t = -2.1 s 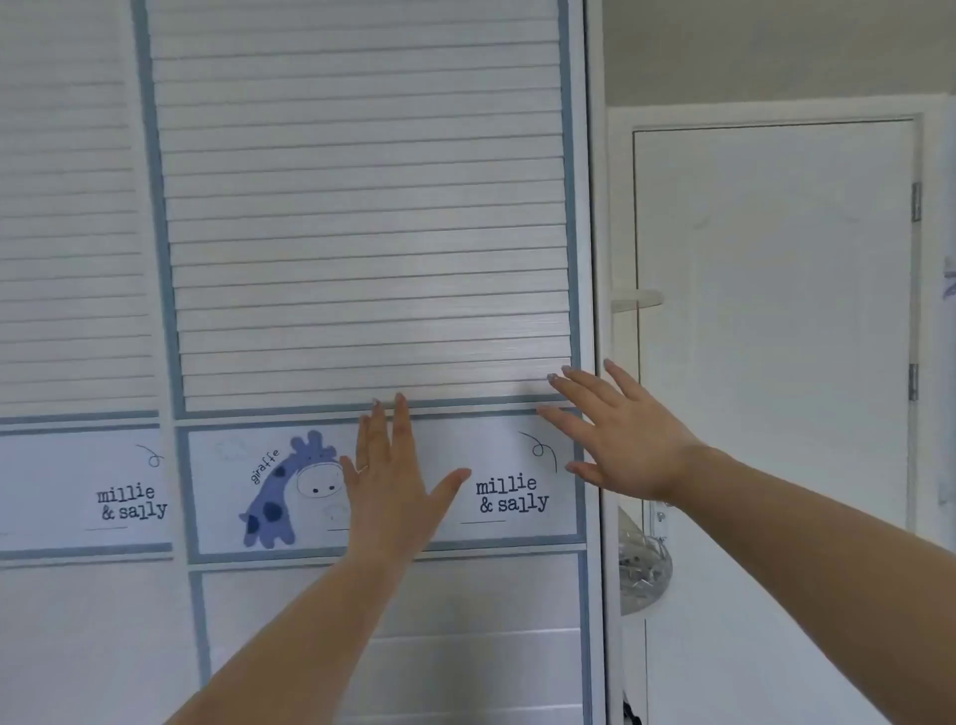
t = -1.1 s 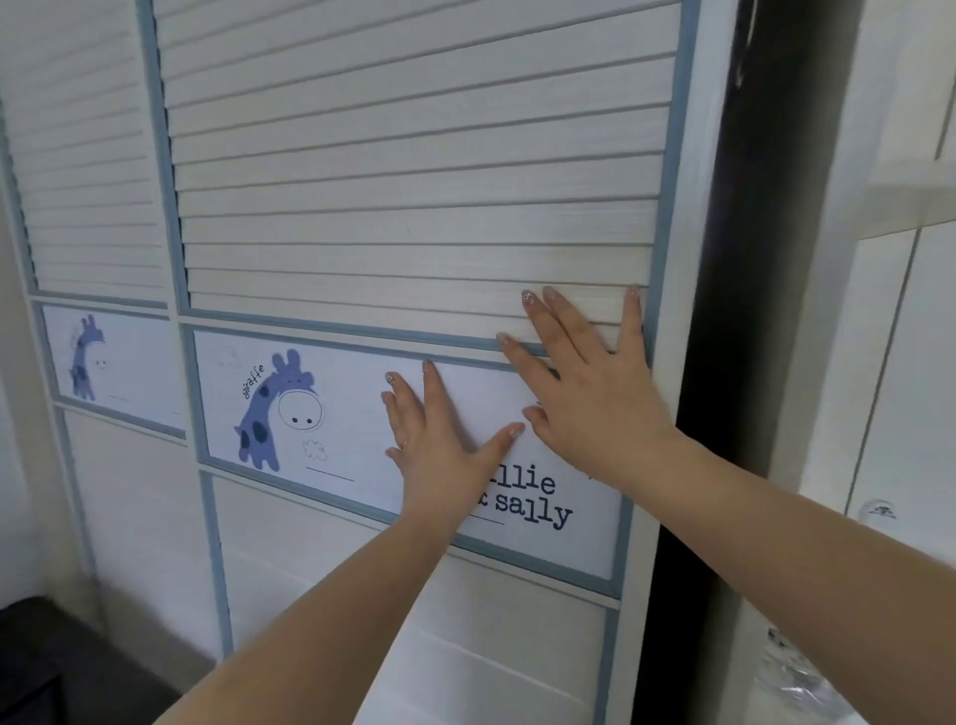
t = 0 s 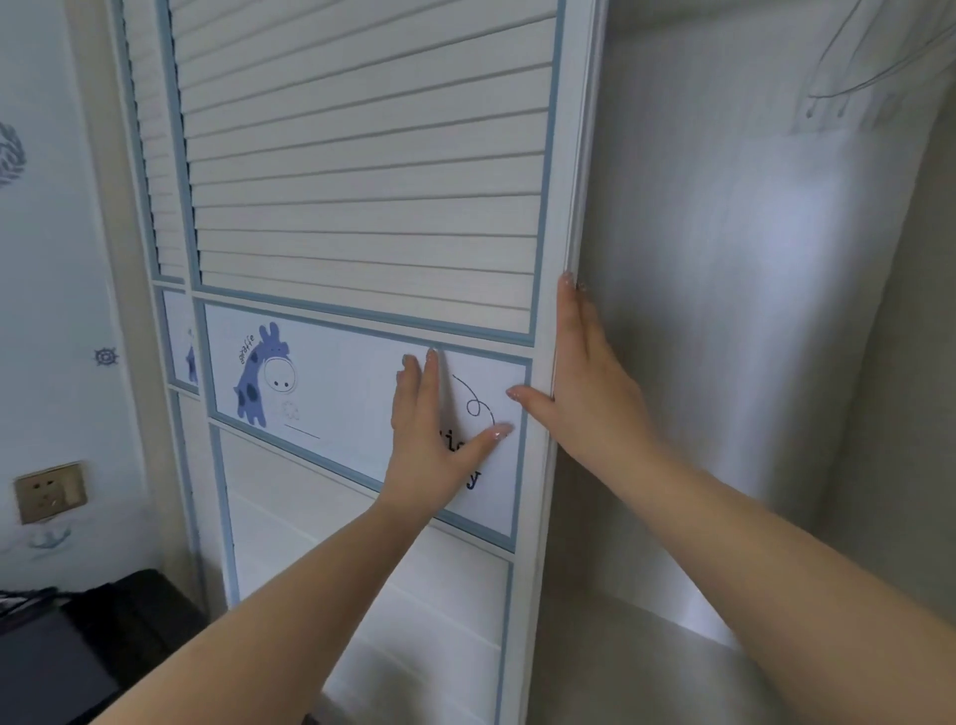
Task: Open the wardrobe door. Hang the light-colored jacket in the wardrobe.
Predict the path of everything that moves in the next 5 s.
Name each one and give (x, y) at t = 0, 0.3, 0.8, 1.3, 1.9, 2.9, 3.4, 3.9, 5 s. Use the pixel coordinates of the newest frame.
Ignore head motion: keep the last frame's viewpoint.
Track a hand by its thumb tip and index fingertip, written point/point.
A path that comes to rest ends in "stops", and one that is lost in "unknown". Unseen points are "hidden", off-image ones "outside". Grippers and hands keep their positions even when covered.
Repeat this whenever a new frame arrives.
white sliding wardrobe door with giraffe panel: (351, 314) (310, 313) (288, 300) (271, 297) (277, 296) (274, 468) hidden hidden hidden
left hand: (514, 418)/(434, 342) (501, 433)/(427, 351) (431, 411)/(377, 345) (379, 398)/(336, 343) (372, 397)/(330, 340) outside unknown
right hand: (506, 383)/(567, 267) (445, 371)/(494, 265) (387, 369)/(414, 273) (336, 354)/(354, 274) (326, 353)/(346, 272) outside unknown

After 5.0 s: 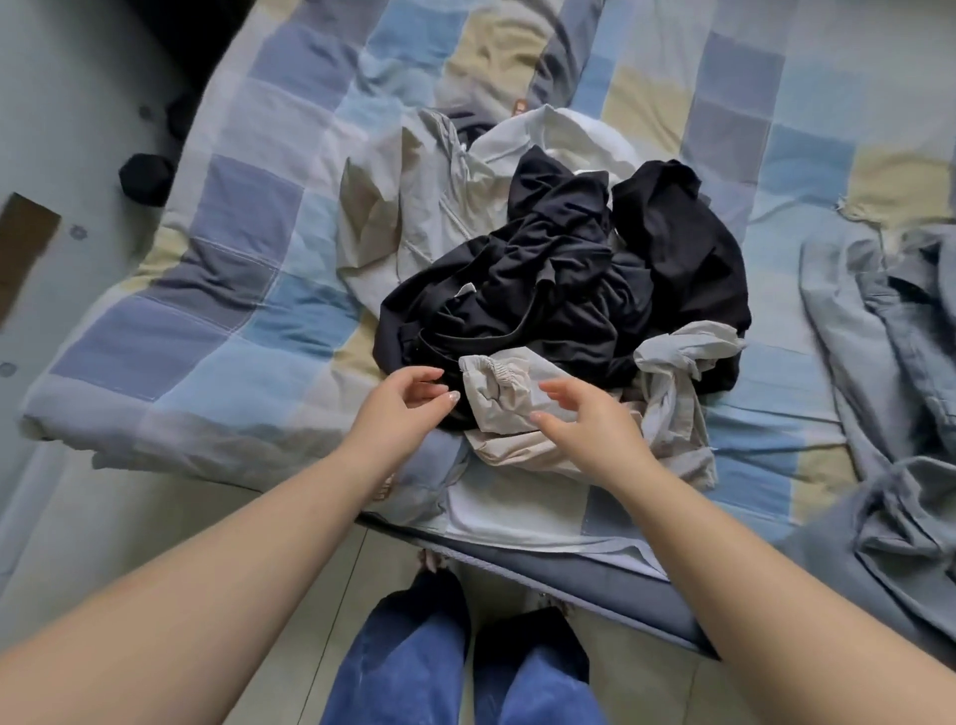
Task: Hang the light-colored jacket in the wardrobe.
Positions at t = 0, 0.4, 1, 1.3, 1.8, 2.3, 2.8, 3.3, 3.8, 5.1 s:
light-colored zip jacket: (627, 411) (604, 416) (598, 411) (612, 376) (765, 344) outside hidden hidden hidden hidden
left hand: (454, 395)/(446, 371) (467, 384)/(454, 362) (535, 359)/(536, 344) (640, 377)/(639, 297) outside unknown
right hand: (532, 409)/(537, 378) (502, 387)/(512, 353) (538, 366)/(537, 364) (642, 278)/(634, 286) outside unknown

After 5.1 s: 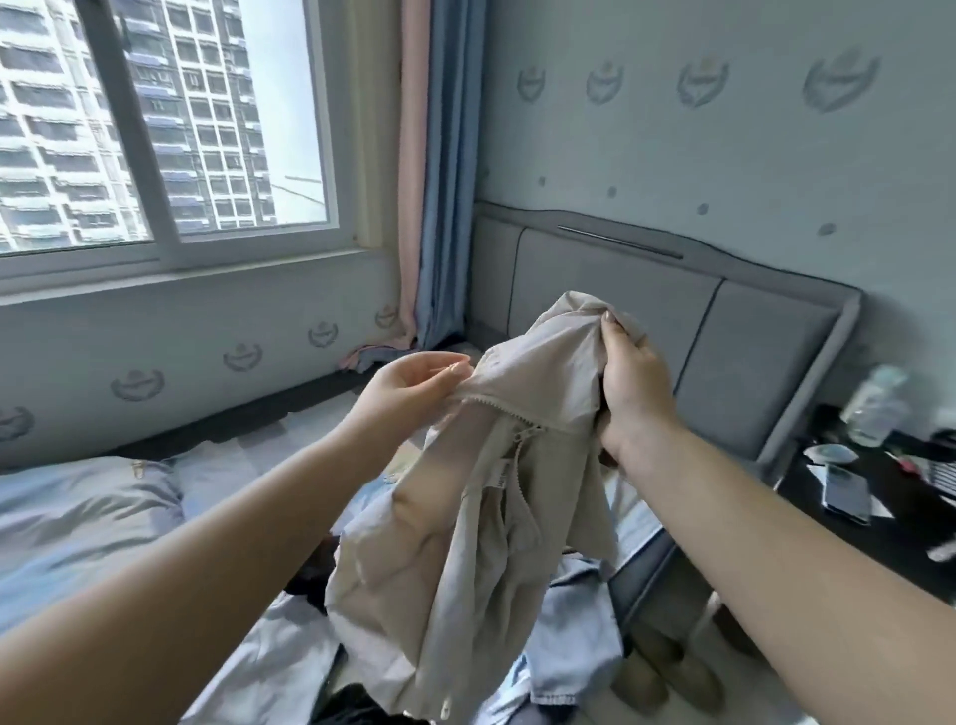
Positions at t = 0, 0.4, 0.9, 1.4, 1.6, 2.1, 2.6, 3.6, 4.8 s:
light-colored zip jacket: (478, 508) (820, 578) outside hidden hidden hidden hidden hidden hidden
left hand: (466, 366)/(472, 364) (780, 418)/(771, 435) outside unknown
right hand: (606, 312)/(591, 316) outside unknown

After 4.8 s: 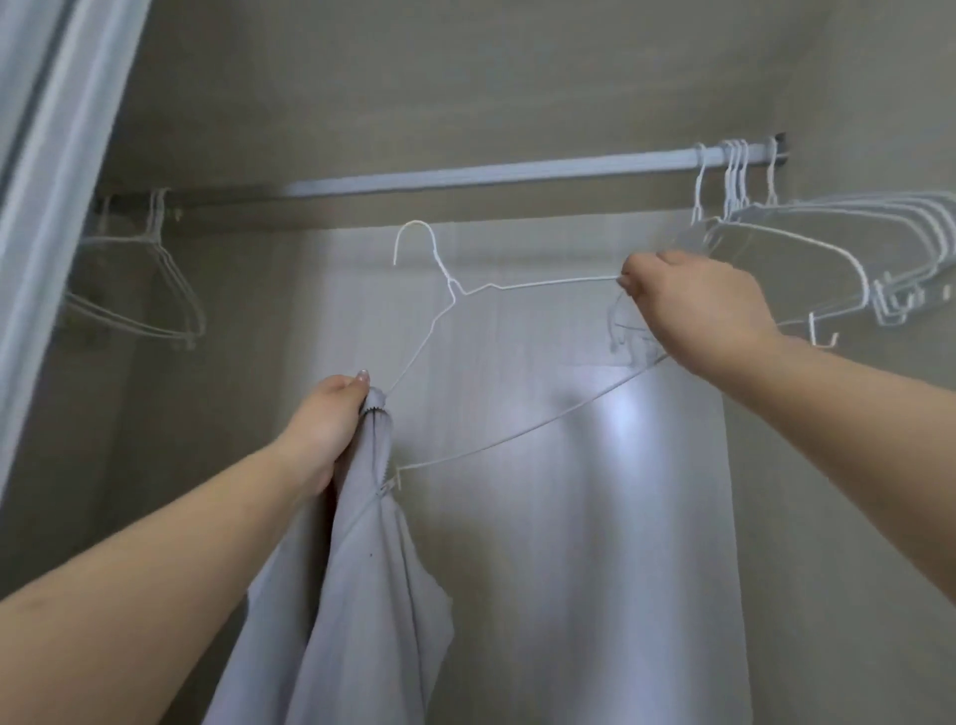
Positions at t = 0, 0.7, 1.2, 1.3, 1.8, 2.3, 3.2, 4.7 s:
light-colored zip jacket: (351, 590) outside outside outside outside outside outside outside
white wire hanger: (485, 351) (425, 450) (353, 550) (351, 560) (391, 571) (330, 621) (315, 678) (413, 487)
left hand: (364, 374)/(374, 403) (279, 471)/(252, 505) (355, 453)/(334, 479) (344, 460)/(339, 473) (361, 481)/(370, 479) (310, 520)/(317, 516) (297, 612)/(307, 596) (368, 482)/(342, 462)
right hand: (625, 272)/(634, 271) (577, 407)/(583, 414) (509, 502)/(509, 506) (502, 524)/(498, 490) outside outside outside (516, 542)/(490, 538)

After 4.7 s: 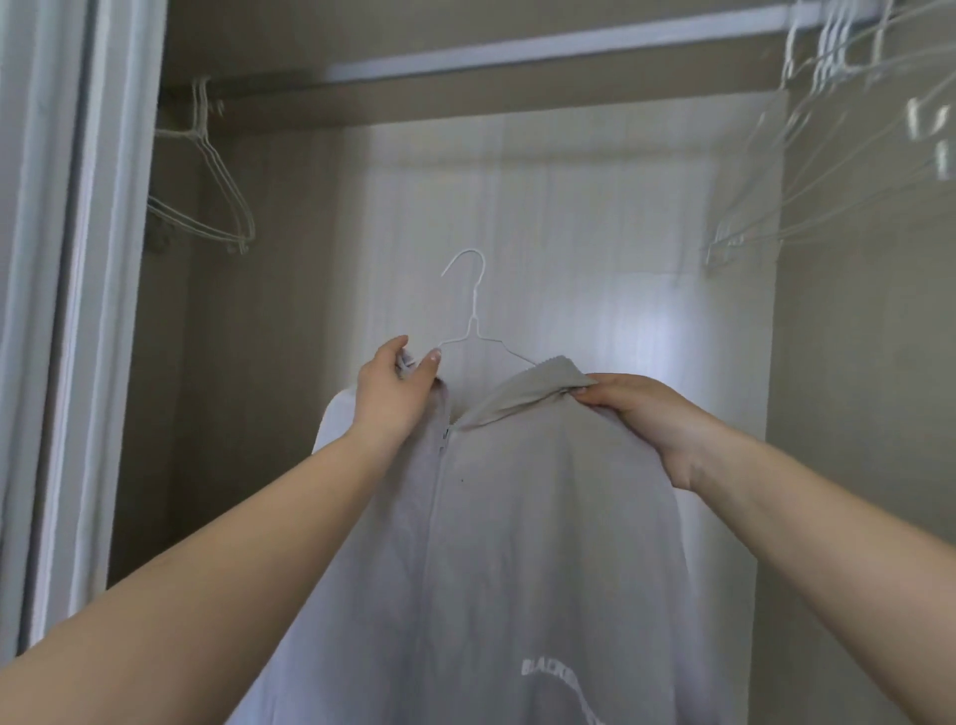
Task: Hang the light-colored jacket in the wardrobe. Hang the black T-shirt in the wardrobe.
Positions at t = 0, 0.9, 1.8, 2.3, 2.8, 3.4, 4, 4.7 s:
light-colored zip jacket: (500, 553) (385, 327) (304, 287) (282, 315) (353, 454) hidden hidden hidden
white wire hanger: (475, 351) (420, 119) (295, 100) (298, 92) (374, 101) hidden hidden hidden
left hand: (433, 349)/(407, 333) (392, 169)/(418, 172) (286, 145)/(309, 145) (309, 137)/(286, 97) (54, 439)/(52, 392) unknown
right hand: (570, 400)/(546, 396) (371, 149)/(377, 145) (284, 125)/(279, 136) (300, 99)/(311, 95) (146, 295)/(132, 242) unknown

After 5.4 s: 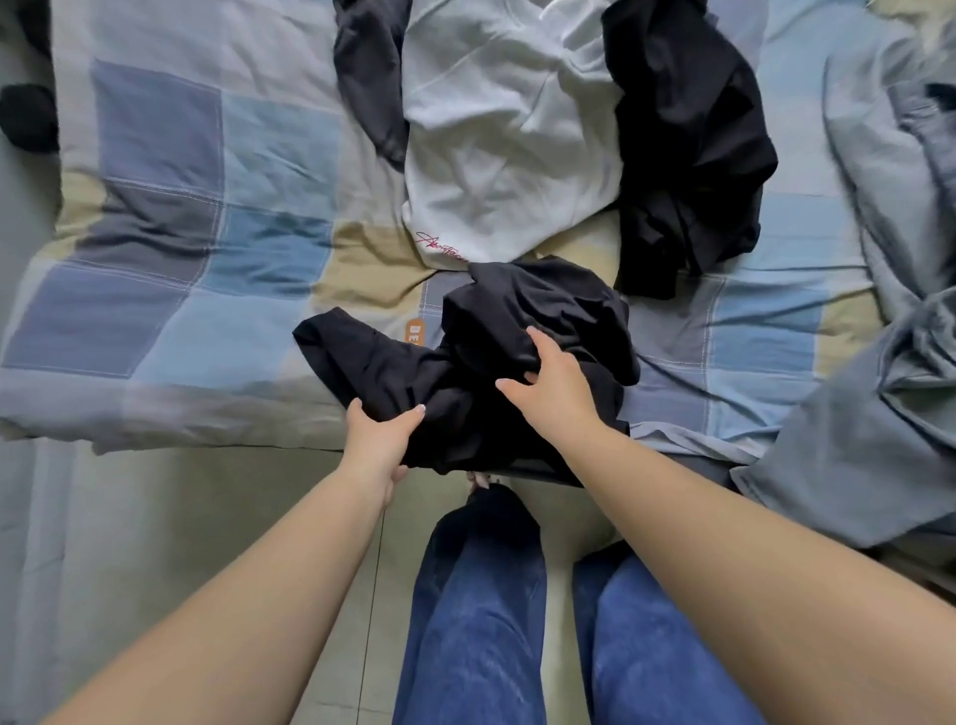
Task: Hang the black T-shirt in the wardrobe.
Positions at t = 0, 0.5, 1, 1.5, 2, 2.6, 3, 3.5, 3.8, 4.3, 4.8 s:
black T-shirt: (478, 366) (503, 340) outside hidden hidden hidden hidden hidden hidden hidden hidden
left hand: (420, 401)/(364, 391) (417, 299)/(428, 305) outside unknown
right hand: (496, 375)/(527, 325) (586, 219)/(582, 250) outside unknown

